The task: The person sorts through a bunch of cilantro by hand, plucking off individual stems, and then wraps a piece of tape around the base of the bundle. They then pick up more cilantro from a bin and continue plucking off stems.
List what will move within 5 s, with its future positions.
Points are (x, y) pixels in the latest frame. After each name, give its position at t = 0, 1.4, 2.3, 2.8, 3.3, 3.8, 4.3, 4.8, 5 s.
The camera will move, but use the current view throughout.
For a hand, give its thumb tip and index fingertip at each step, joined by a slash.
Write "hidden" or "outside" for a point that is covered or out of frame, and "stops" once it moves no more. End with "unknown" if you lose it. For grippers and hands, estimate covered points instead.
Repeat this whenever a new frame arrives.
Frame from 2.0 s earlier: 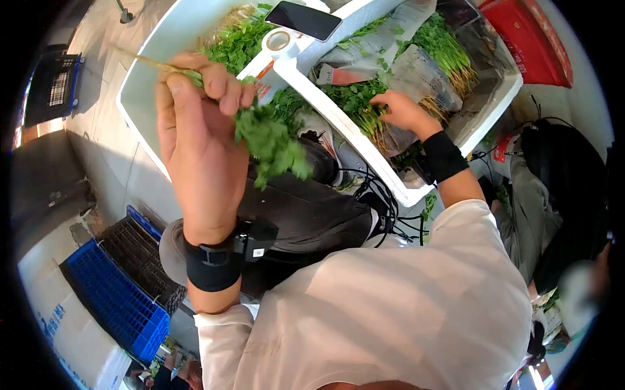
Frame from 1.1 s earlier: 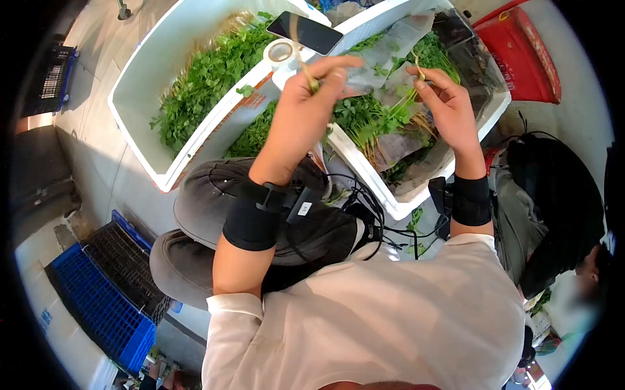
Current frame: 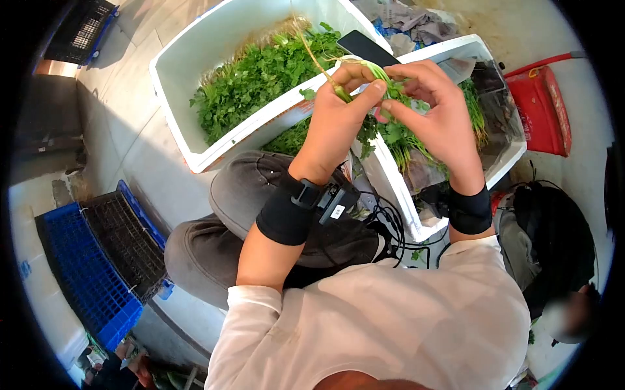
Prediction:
cilantro bunch with long roots: (343, 96) (351, 92) (303, 98) (311, 96) (299, 86) (306, 83) (316, 92) (320, 88) (324, 89)
small cilantro sprig: (387, 86) (403, 109) (364, 63) (350, 50) (366, 65) (366, 70) (370, 80) (362, 84) (365, 90)
left hand: (380, 81)/(378, 77) (388, 84)/(389, 76) (309, 49)/(320, 48) (309, 48)/(315, 43) (338, 59)/(332, 50) (338, 62)/(333, 57) (334, 81)/(334, 68) (357, 81)/(352, 68) (358, 84)/(355, 73)
right hand: (394, 96)/(391, 69) (404, 84)/(401, 71) (432, 82)/(429, 69) (349, 76)/(348, 52) (361, 68)/(359, 55) (364, 70)/(361, 60) (381, 60)/(364, 55) (371, 66)/(355, 63) (368, 68)/(356, 61)

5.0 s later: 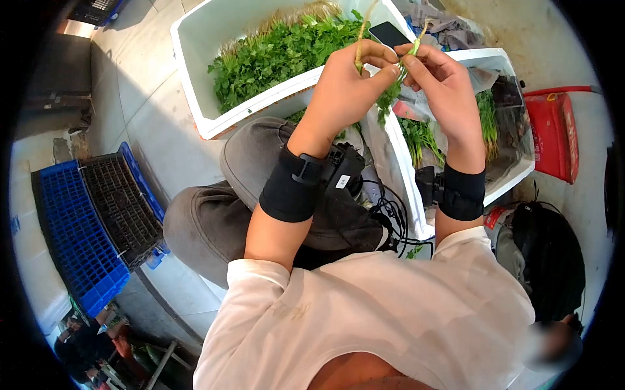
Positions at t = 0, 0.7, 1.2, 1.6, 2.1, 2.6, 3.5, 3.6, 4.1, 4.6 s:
cilantro bunch with long roots: (358, 68) (360, 72) (366, 72) (370, 74) (352, 67) (372, 64) (387, 79) (388, 78) (391, 81) (393, 80)
small cilantro sprig: (399, 76) (399, 79) (406, 85) (410, 74) (424, 82) (413, 87) (394, 85) hidden hidden hidden
left hand: (394, 69)/(391, 58) (393, 68)/(395, 67) (395, 73)/(393, 69) (389, 69)/(387, 69) (378, 61)/(378, 62) (386, 61)/(379, 58) (396, 56)/(411, 40) (397, 53)/(412, 36) (390, 44)/(408, 26) (400, 53)/(416, 36)
right hand: (407, 55)/(395, 47) (409, 63)/(404, 52) (409, 71)/(405, 61) (409, 76)/(411, 64) (426, 82)/(429, 72) (424, 75)/(415, 65) (397, 70)/(402, 55) (395, 70)/(400, 58) stops

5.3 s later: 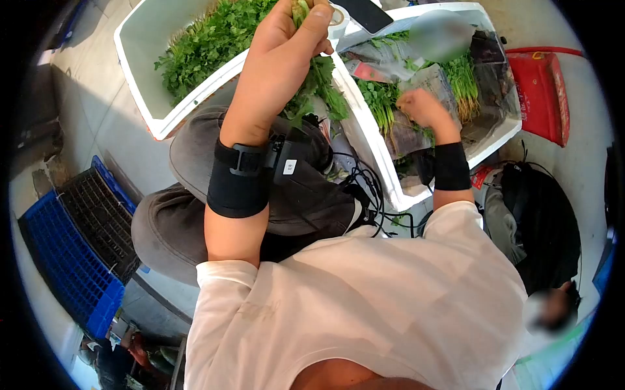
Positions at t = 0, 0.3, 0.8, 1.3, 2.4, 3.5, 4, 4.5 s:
large cilantro sprig: hidden hidden (387, 108) (390, 104) (396, 97) (410, 71) (393, 50) (348, 83)
left hand: (325, 7)/(330, 11) (343, 10)/(343, 13) (348, 15)/(347, 21) (347, 16)/(346, 23) (338, 18)/(340, 19) (343, 25)/(351, 23) (350, 33)/(362, 27) (369, 49)/(369, 40)
right hand: (401, 103)/(399, 100) (394, 119)/(396, 113) (392, 118)/(398, 115) (392, 113)/(401, 111) (406, 93)/(405, 82) (464, 54)/(447, 36) (435, 27)/(424, 13) (387, 30)/(361, 4)

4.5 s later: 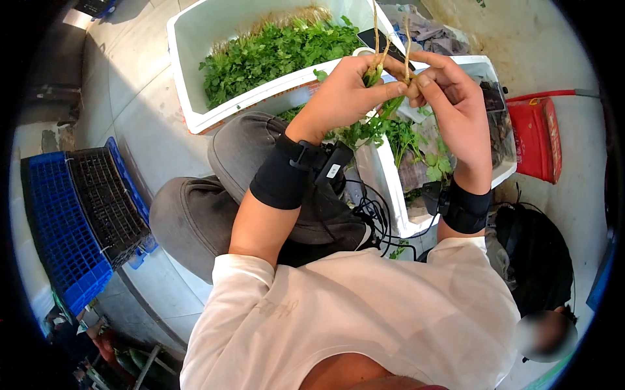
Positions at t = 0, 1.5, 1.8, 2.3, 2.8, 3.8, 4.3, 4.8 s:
cilantro bunch with long roots: (367, 90) (161, 131) (147, 155) (131, 192) (122, 208) (106, 229) (173, 195) (194, 179)
large cilantro sprig: (391, 107) hidden hidden hidden hidden (102, 216) (196, 170) (209, 163)
left hand: (407, 86)/(406, 80) (80, 116)/(84, 100) (96, 141)/(62, 132) (58, 191)/(55, 171) (50, 210)/(46, 187) (51, 243)/(47, 239) (162, 136)/(166, 118) (190, 143)/(191, 130)
right hand: (423, 74)/(409, 54) (420, 86)/(406, 84) (473, 104)/(443, 95) (483, 125)/(455, 110) (485, 133)/(461, 115) (489, 162)/(468, 150) (214, 183)/(208, 143) (212, 154)/(206, 137)

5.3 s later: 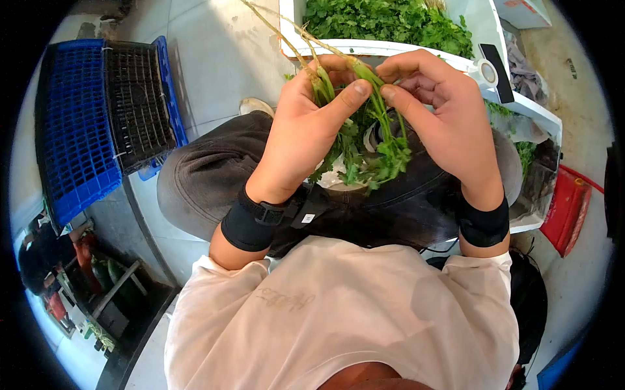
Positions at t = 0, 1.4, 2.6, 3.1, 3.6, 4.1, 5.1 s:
cilantro bunch with long roots: (337, 112) (332, 100) (339, 102) (329, 95) (332, 94) (329, 92) (344, 97)
large cilantro sprig: (379, 105) (364, 87) (368, 96) (359, 83) (363, 85) (366, 80) (370, 97)
left hand: (367, 82)/(364, 71) (337, 57)/(334, 48) (356, 69)/(354, 59) (341, 56)/(339, 49) (345, 57)/(342, 51) (350, 57)/(347, 54) (370, 66)/(369, 64)
right hand: (388, 92)/(381, 71) (390, 83)/(377, 75) (401, 76)/(398, 69) (410, 67)/(395, 56) (391, 98)/(380, 75) (384, 101)/(381, 75) (402, 69)/(392, 61)

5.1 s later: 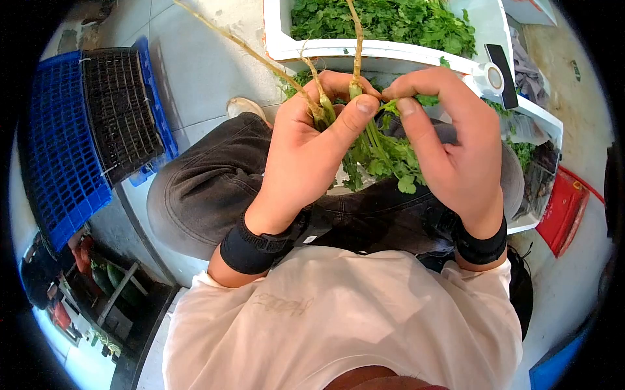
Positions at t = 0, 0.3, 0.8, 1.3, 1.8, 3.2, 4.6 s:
cilantro bunch with long roots: (340, 135) (341, 131) (344, 134) (351, 138) (346, 131) (322, 114) (342, 138)
large cilantro sprig: (371, 135) (379, 135) (384, 136) (392, 141) (376, 131) (347, 97) (383, 134)
left hand: (373, 97)/(371, 89) (376, 104)/(376, 99) (379, 104)/(383, 94) (387, 120)/(386, 112) (359, 90)/(376, 88) (318, 60)/(343, 68) (376, 109)/(375, 94)
right hand: (411, 101)/(401, 90) (411, 103)/(396, 84) (410, 112)/(399, 94) (417, 90)/(417, 70) (409, 101)/(396, 80) (405, 101)/(397, 73) (392, 104)/(392, 87)

